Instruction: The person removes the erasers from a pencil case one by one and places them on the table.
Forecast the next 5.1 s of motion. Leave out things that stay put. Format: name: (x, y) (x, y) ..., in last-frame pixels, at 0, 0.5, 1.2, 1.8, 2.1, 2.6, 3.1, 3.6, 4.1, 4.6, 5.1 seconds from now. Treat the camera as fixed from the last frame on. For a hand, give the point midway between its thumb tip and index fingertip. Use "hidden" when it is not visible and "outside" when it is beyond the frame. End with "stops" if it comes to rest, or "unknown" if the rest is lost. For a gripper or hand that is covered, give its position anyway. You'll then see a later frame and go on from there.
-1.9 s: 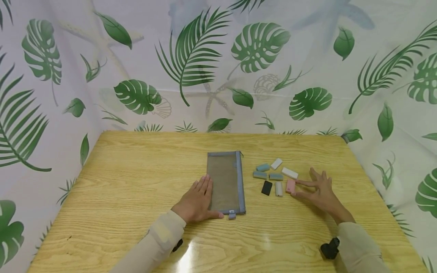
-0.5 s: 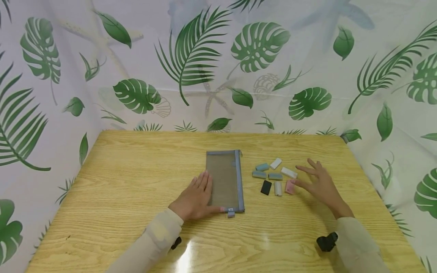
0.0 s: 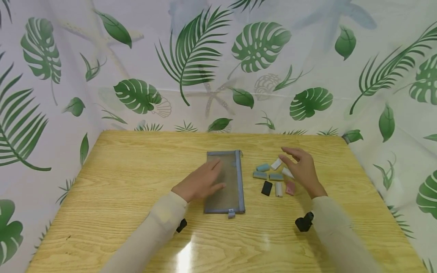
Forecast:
left hand: (230, 170) (240, 161) (241, 163) (240, 166) (240, 167) unknown
right hand: (282, 151) (256, 145) (246, 149) (245, 152) (245, 153) (247, 152) (246, 153) (246, 154) stops

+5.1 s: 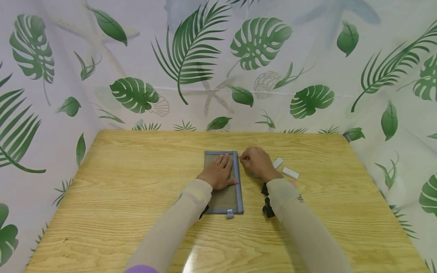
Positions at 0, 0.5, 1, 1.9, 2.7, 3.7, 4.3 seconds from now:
right hand: (245, 157) (246, 159) (245, 161) (247, 164) (247, 167) (247, 170) (247, 171)

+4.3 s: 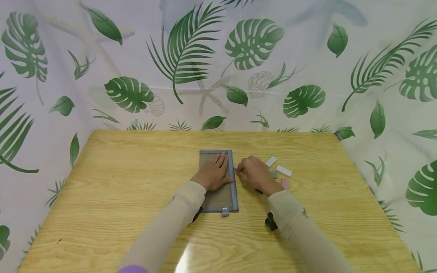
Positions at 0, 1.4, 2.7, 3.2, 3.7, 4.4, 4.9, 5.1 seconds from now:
right hand: (242, 169) (241, 169) (242, 171) (242, 171) (242, 174) (243, 175) stops

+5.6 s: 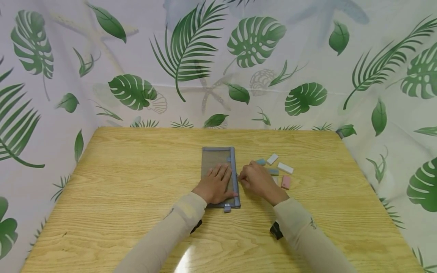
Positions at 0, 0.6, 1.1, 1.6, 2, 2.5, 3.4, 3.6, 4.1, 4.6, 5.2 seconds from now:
right hand: (245, 177) (248, 179) (248, 180) (247, 182) (246, 182) (247, 184) stops

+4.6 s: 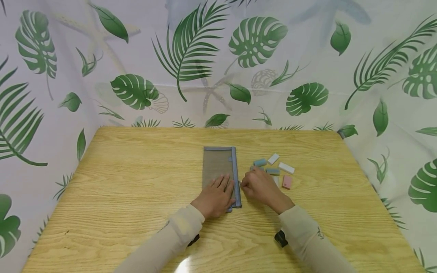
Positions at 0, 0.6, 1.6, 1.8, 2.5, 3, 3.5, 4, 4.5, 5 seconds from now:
right hand: (249, 183) (250, 185) (249, 187) (250, 188) (250, 190) (252, 191) (252, 193) (251, 194) (251, 196) (250, 199)

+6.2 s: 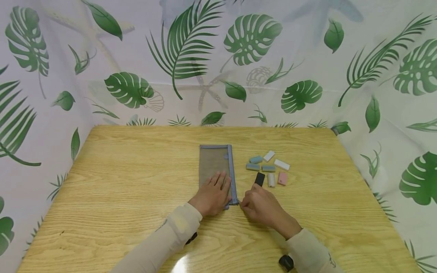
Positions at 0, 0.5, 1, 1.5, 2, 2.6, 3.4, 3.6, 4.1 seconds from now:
right hand: (248, 203) (248, 204) (248, 204) (247, 205) (246, 204) (246, 204) (246, 202) (247, 193) (262, 151)

